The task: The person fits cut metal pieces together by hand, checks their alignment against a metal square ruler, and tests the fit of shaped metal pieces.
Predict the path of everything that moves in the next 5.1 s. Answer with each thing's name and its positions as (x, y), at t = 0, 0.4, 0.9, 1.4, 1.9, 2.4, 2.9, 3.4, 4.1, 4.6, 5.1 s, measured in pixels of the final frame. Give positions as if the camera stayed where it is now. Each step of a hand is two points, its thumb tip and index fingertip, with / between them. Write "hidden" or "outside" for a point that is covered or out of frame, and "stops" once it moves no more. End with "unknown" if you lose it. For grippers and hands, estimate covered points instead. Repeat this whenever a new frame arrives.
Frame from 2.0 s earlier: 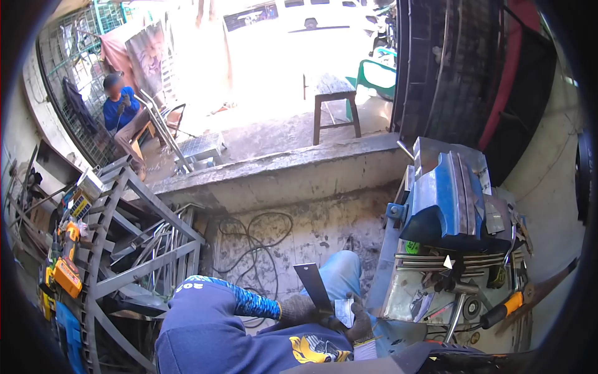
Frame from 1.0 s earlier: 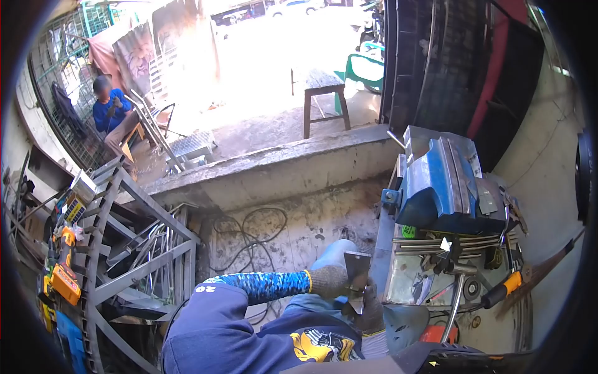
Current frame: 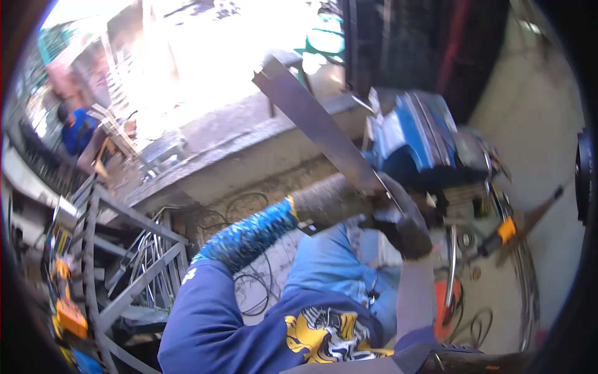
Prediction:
metal try square ruler: (332, 145) (374, 140) (392, 146) (396, 146) (402, 149) (406, 150) (414, 160) (420, 153) (416, 161) (408, 156) (343, 202)
small bent pointed metal piece: (388, 210) (412, 199) (418, 202) (421, 202) (423, 205) (422, 204) (407, 217) (407, 217) (409, 218) (424, 213) (456, 186)
left hand: (367, 207)/(381, 189) (391, 197)/(403, 178) (399, 198)/(409, 181) (405, 200)/(416, 182) (406, 204)/(417, 185) (407, 199)/(417, 182) (383, 194)/(402, 185) (394, 197)/(408, 193) (396, 207)/(409, 199) (410, 215)/(420, 204) (364, 244)/(368, 237)
right hand: (403, 219)/(380, 178) (439, 208)/(408, 163) (441, 215)/(420, 165) (442, 220)/(416, 172) (441, 226)/(420, 171) (442, 225)/(422, 173) (417, 239)/(416, 188) (423, 211)/(416, 177) (420, 216)/(409, 187) (433, 235)/(421, 186) (456, 193)/(442, 201)

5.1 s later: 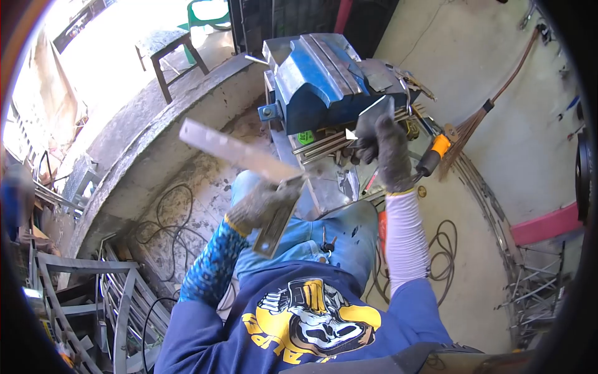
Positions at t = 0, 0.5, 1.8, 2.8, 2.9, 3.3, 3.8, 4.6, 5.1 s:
metal try square ruler: (257, 164) (245, 190) (237, 187) (242, 187) (242, 187) (238, 186) (235, 182) (260, 177) (255, 176)
small bent pointed metal piece: (376, 112) (345, 60) (336, 62) (341, 64) (341, 64) (339, 63) (337, 63) hidden hidden
left hand: (295, 200)/(297, 190) (282, 234)/(286, 225) (275, 229)/(279, 226) (276, 227)/(281, 223) (276, 229)/(280, 224) (274, 224)/(278, 219) (271, 220)/(273, 217) (288, 219)/(291, 212) (284, 216)/(286, 211)
right hand: (377, 119)/(364, 131) (344, 56)/(351, 45) (336, 71)/(338, 49) (338, 74)/(340, 56) (340, 74)/(340, 58) (337, 73)/(335, 61) (336, 77)/(335, 62) (320, 51)/(323, 55) (313, 70)/(310, 67)

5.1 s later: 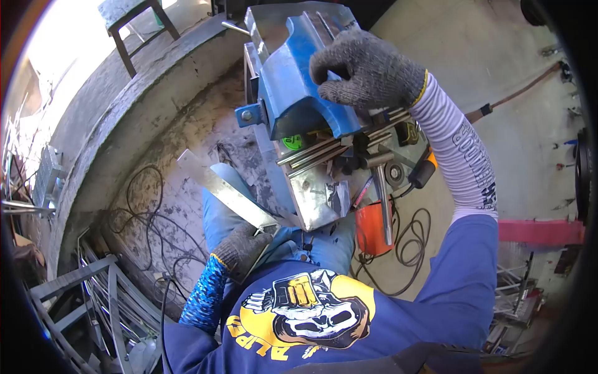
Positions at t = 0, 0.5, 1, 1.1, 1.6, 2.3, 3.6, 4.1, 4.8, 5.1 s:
metal try square ruler: (236, 201) (231, 211) (238, 238) (246, 237) (250, 240) stops
small bent pointed metal piece: hidden (403, 241) (357, 272) (369, 262) (362, 245) (359, 224) (342, 234) (343, 231) (339, 237) (375, 185)
small bent pointed metal piece: (337, 196) (337, 196) (337, 196) (337, 196) (337, 196) (356, 208) (332, 234) (336, 230) (333, 234) hidden
left hand: (268, 237)/(269, 226) (255, 252)/(254, 243) (258, 283)/(243, 274) (262, 281)/(243, 274) (342, 191)/(358, 187) (354, 216)/(358, 197) (336, 240)/(361, 201) (329, 246)/(359, 204) (329, 245)/(360, 213) (315, 233)/(325, 182)
right hand: (326, 89)/(321, 78) (426, 225)/(414, 227) (380, 260)/(358, 244) (394, 253)/(375, 232) (384, 240)/(367, 219) (381, 216)/(362, 194) (346, 222)/(339, 210) (345, 231)/(342, 215) (340, 232)/(336, 206) (364, 194)/(380, 174)

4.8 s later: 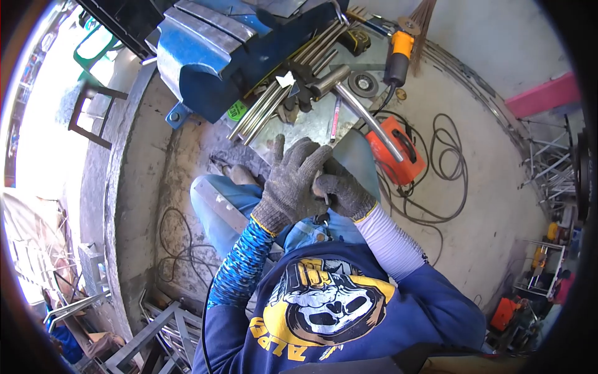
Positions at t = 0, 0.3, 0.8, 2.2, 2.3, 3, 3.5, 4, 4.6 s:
small bent pointed metal piece: (324, 187) (340, 107) (358, 47) hidden hidden hidden hidden (358, 67) (358, 67)
left hand: (321, 202)/(329, 147) (291, 195)/(258, 134) (212, 200)/(188, 192) (215, 200)/(197, 187) stops
right hand: (318, 181)/(305, 154) (328, 124)/(341, 93) (361, 59)/(362, 37) (352, 63)/(347, 45) (354, 65)/(349, 46) (353, 59)/(350, 43) (353, 63)/(358, 49) (362, 60)/(367, 38) (315, 28)/(318, 8)

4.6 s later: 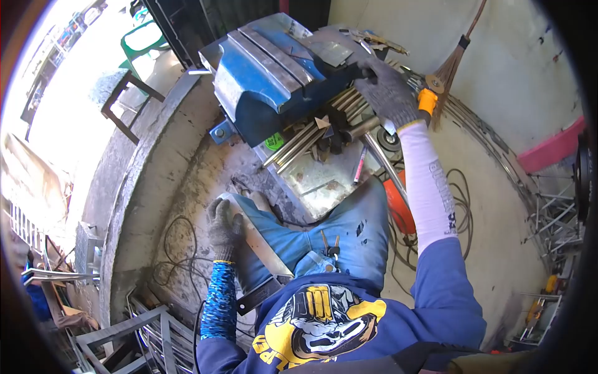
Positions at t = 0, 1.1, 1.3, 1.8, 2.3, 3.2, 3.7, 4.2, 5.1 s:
flat metal plate with marked lines: (329, 49) (336, 34) (325, 36) (297, 133) (314, 160) (272, 194) (325, 226) (346, 186) hidden
left hand: (238, 216)/(227, 201) (224, 203)/(215, 195) (226, 204)/(217, 196) (263, 181)/(268, 166) (304, 180)/(311, 170) (267, 210)/(270, 201) (310, 240)/(313, 236) (294, 244)/(299, 237) (329, 245)/(331, 240)
right hand: (358, 82)/(361, 64) (349, 19)/(344, 7) (341, 14)/outside (323, 120)/(322, 96) (338, 152)/(342, 129) (376, 160)/(376, 154) (382, 200)/(367, 201) (346, 195)/(347, 193) (369, 169)/(372, 175)

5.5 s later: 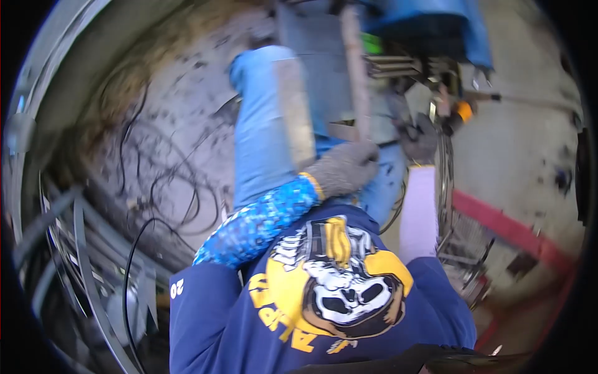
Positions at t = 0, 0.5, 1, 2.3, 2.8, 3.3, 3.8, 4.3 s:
metal try square ruler: (297, 122) (282, 107) (286, 108) (267, 110) (274, 99) (278, 125) (311, 161) (307, 200)
flat metal plate with marked lines: hidden (445, 202) (418, 225) (411, 136) (495, 102) (469, 35) (459, 17) outside
left hand: (374, 166)/(371, 159) (327, 129)/(332, 120) (322, 143)/(316, 137) (309, 139)/(311, 121) (324, 141)/(324, 124) (350, 151)/(341, 147) (391, 164)/(374, 167) (369, 180)/(354, 176)
right hand: (403, 128)/(407, 127) (439, 210)/(438, 209) (412, 232)/(413, 231) (413, 150)/(414, 152) (498, 106)/(493, 104) (481, 38)/(474, 36) (472, 31)/(462, 29) (438, 4)/outside

